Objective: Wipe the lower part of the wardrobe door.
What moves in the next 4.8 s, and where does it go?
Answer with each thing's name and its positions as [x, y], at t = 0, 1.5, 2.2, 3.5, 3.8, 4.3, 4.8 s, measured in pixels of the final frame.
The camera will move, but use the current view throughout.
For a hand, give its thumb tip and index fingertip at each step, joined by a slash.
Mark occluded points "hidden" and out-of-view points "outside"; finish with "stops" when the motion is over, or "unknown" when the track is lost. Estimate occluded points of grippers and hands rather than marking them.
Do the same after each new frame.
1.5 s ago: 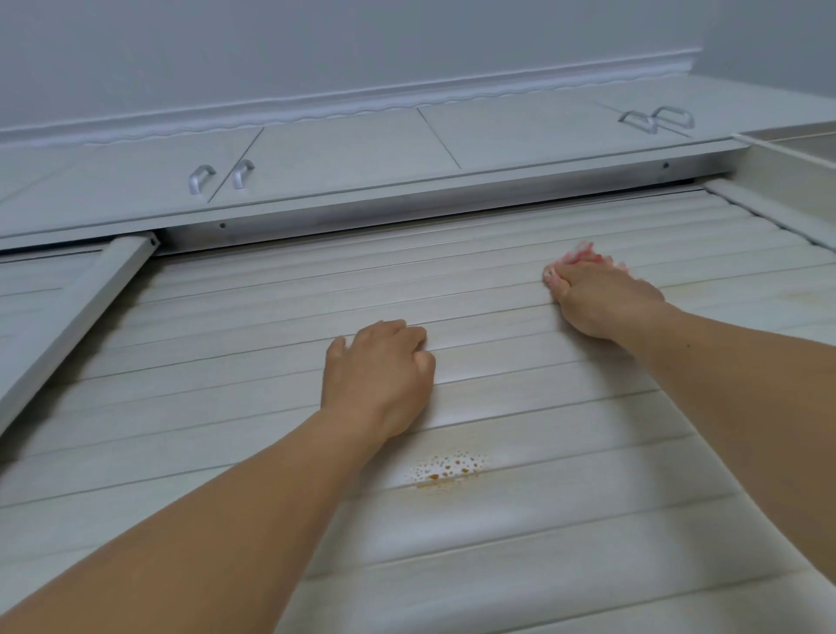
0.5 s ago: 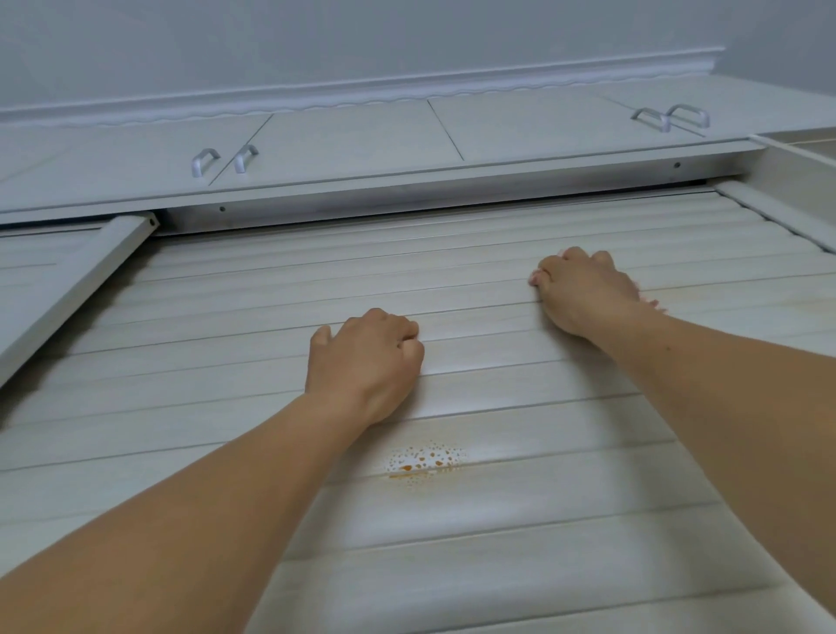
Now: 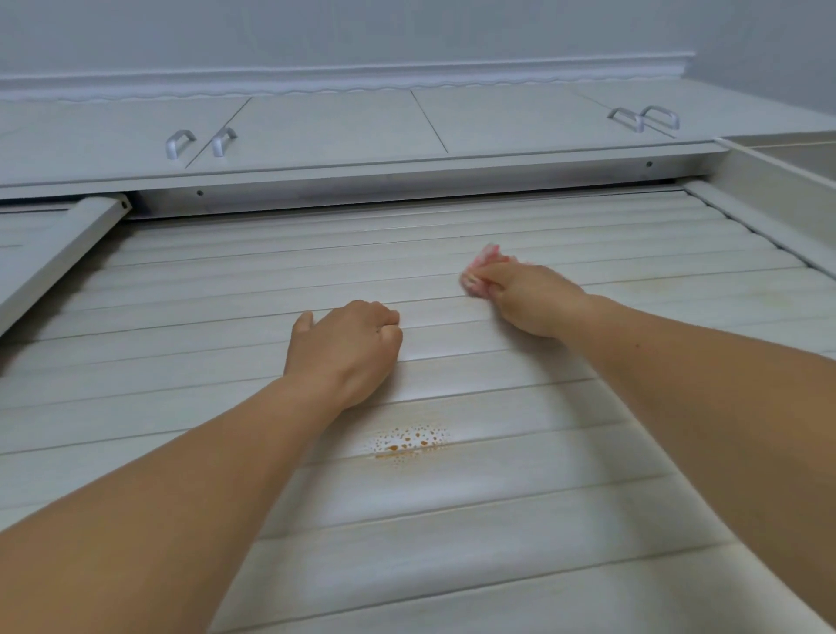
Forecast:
pink and white cloth: [485, 265] [662, 265] [601, 276] [670, 292] [799, 278] [708, 292] outside
left hand: [381, 320]/[395, 335] [589, 319]/[583, 306] [590, 318]/[585, 301] [661, 314]/[651, 294] [669, 314]/[655, 304] [667, 314]/[651, 300] [671, 318]/[654, 313]
right hand: [481, 284]/[461, 295] [676, 278]/[648, 275] [621, 299]/[602, 309] [693, 313]/[648, 303] [834, 299]/[781, 295] [730, 306]/[687, 294] outside

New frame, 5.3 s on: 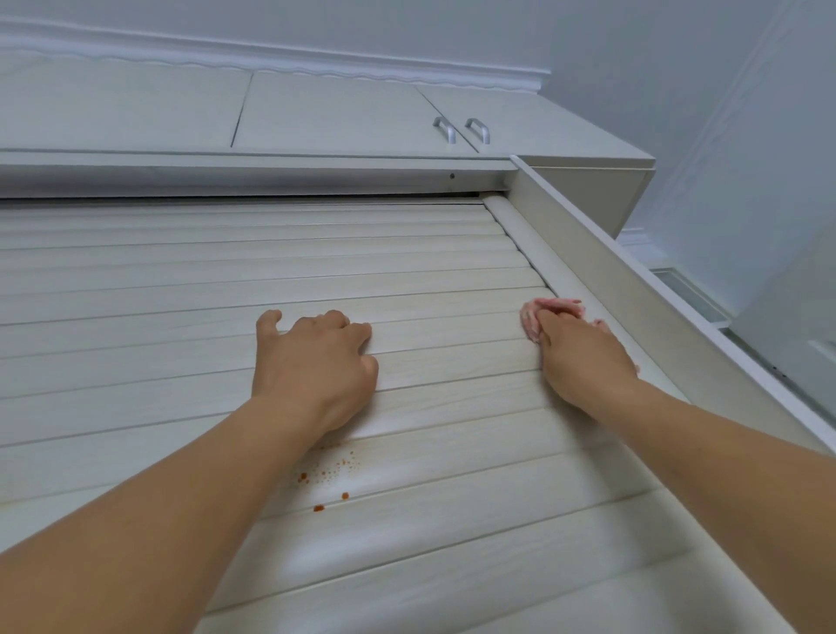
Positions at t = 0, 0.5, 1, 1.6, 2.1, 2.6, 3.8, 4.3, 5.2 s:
pink and white cloth: [546, 311] [405, 295] [421, 288] [345, 382] [289, 389] [353, 393] [395, 439] [243, 538] [426, 478]
left hand: [361, 342]/[370, 331] [356, 332]/[374, 323] [270, 339]/[333, 304] [176, 452]/[241, 388] [116, 611]/[179, 552] [116, 607]/[179, 552] [92, 622]/[176, 551] [64, 598]/[160, 495] outside/[165, 544]
right hand: [551, 337]/[533, 317] [405, 307]/[394, 314] [409, 294]/[399, 305] [366, 394]/[339, 407] [311, 420]/[284, 425] [356, 412]/[321, 403] [410, 432]/[409, 399] [242, 544]/[251, 552] [442, 507]/[421, 485]

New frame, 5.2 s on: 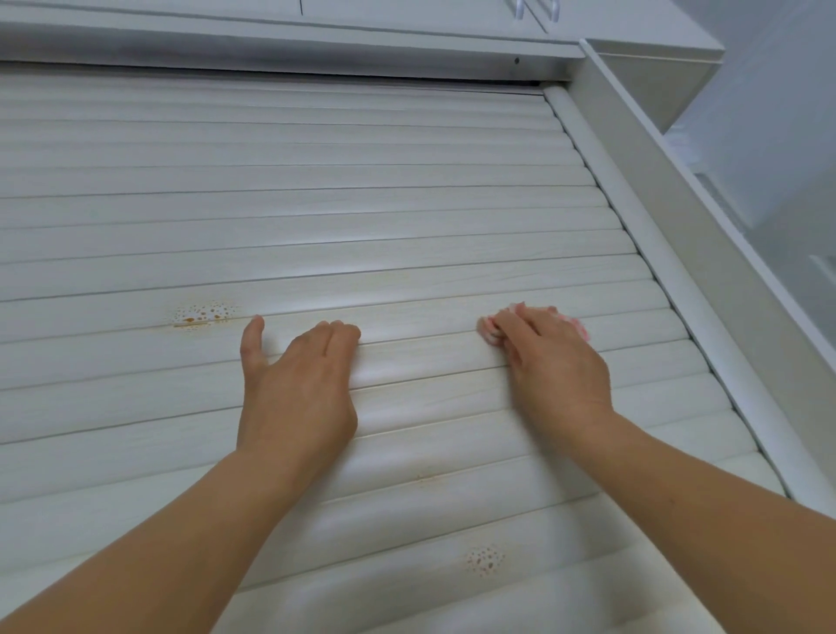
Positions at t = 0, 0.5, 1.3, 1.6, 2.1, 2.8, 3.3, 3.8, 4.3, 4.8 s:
pink and white cloth: [503, 325] [573, 295] [417, 308] [300, 315] [127, 337] [269, 308] [167, 297] [180, 275] [113, 289] [54, 302]
left hand: [310, 389]/[344, 349] [319, 404]/[354, 345] [210, 423]/[267, 377] [31, 433]/[116, 367] outside/[61, 385] outside/[60, 379] outside/[51, 396] outside/[48, 399] outside/[60, 386] outside
right hand: [514, 343]/[498, 330] [564, 318]/[540, 293] [399, 350]/[377, 322] [279, 351]/[270, 315] [146, 378]/[132, 357] [280, 294]/[292, 292] [167, 349]/[153, 319] [138, 308]/[160, 271] [104, 325]/[81, 293] [45, 335]/[9, 309]

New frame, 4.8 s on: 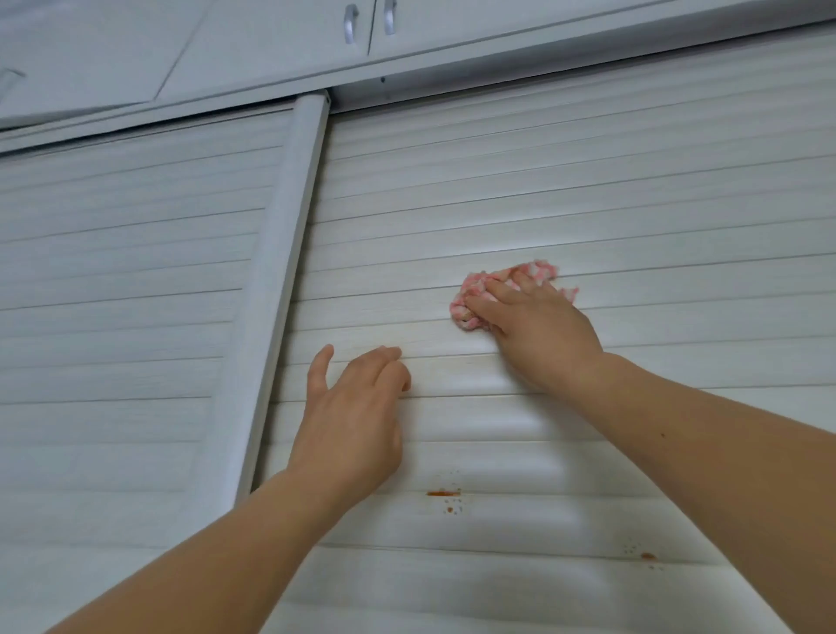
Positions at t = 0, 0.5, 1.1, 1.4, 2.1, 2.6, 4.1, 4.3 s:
pink and white cloth: [496, 288] [365, 302] [425, 332] [414, 338] [398, 363] [385, 376] [513, 344] [517, 332]
left hand: [369, 431]/[403, 399] [308, 431]/[335, 417] [300, 443]/[328, 420] [302, 443]/[329, 426] [308, 446]/[330, 433] [285, 435]/[312, 423] [332, 446]/[369, 396] [340, 450]/[373, 399]
right hand: [493, 313]/[461, 293] [361, 328]/[334, 314] [435, 351]/[402, 348] [415, 359]/[397, 354] [398, 353]/[385, 348] [381, 426]/[376, 408] [483, 375]/[477, 359] [509, 376]/[492, 346]

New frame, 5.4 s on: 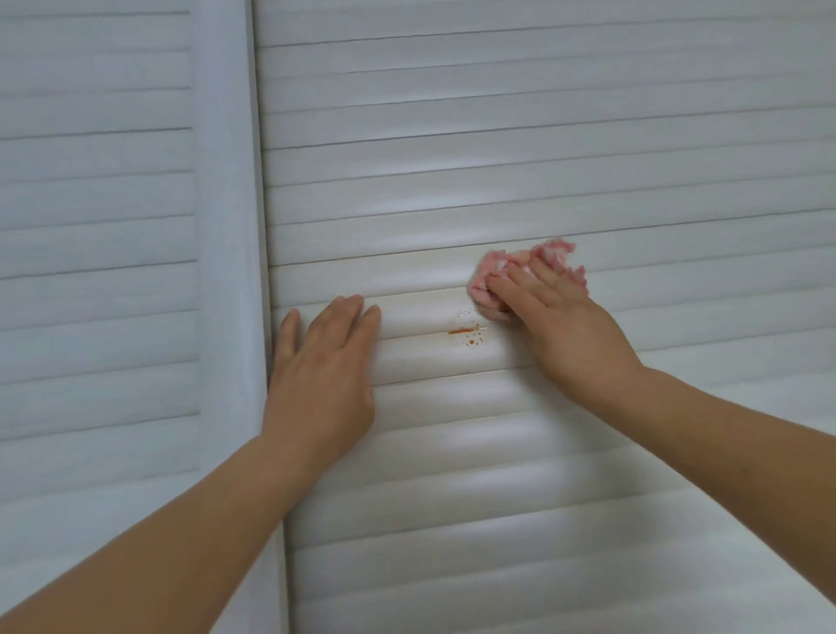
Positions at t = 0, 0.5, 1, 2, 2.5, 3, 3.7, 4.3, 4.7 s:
pink and white cloth: [520, 272] [450, 318] [459, 327] [415, 337] [536, 361] [465, 374] [623, 360] [646, 365] [712, 296]
left hand: [340, 386]/[364, 322] [385, 383]/[370, 287] [367, 375]/[360, 267] [340, 360]/[355, 260] [320, 353]/[355, 269] [319, 350]/[355, 274] [465, 396]/[479, 363] [480, 379]/[480, 359] [476, 377]/[478, 351]
right hand: [536, 310]/[499, 281] [466, 331]/[457, 322] [472, 329]/[464, 339] [413, 374]/[400, 357] [552, 421]/[512, 373] [471, 428]/[438, 378] [629, 418]/[582, 373] [594, 404]/[588, 365] [666, 322]/[663, 277]

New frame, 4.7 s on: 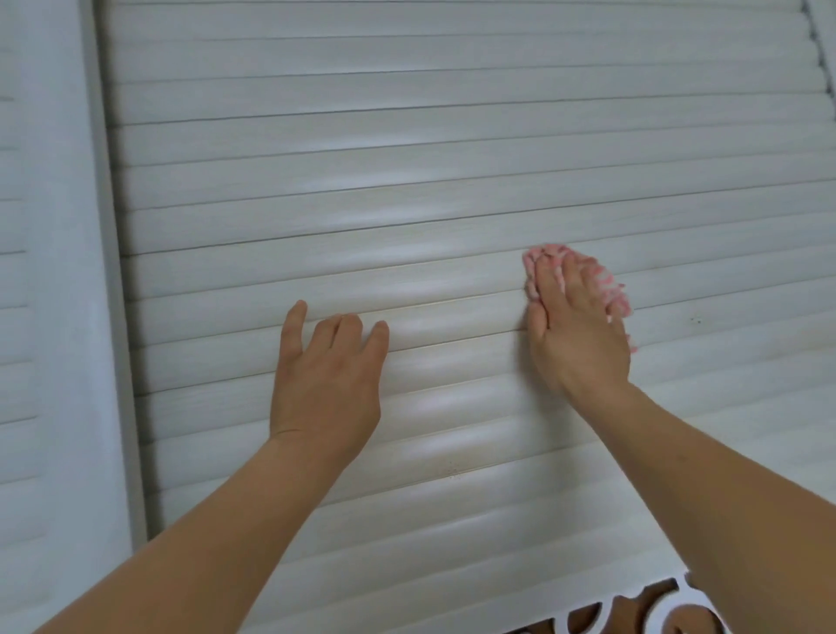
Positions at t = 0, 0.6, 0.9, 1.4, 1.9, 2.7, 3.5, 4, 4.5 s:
pink and white cloth: [575, 276] [510, 394] [434, 401] [560, 390] [443, 442] [401, 488] [472, 478] [518, 466] [504, 457]
left hand: [343, 362]/[359, 335] [331, 415]/[358, 356] [339, 406]/[363, 355] [293, 435]/[324, 372] [304, 442]/[327, 376] [327, 441]/[331, 378] [304, 437]/[327, 379] [305, 435]/[329, 377] [294, 438]/[330, 379]
right hand: [536, 301]/[538, 258] [488, 450]/[466, 398] [400, 458]/[380, 406] [517, 419]/[524, 366] [424, 496]/[407, 441] [355, 547]/[343, 487] [439, 515]/[439, 472] [524, 492]/[527, 456] [475, 505]/[483, 444]

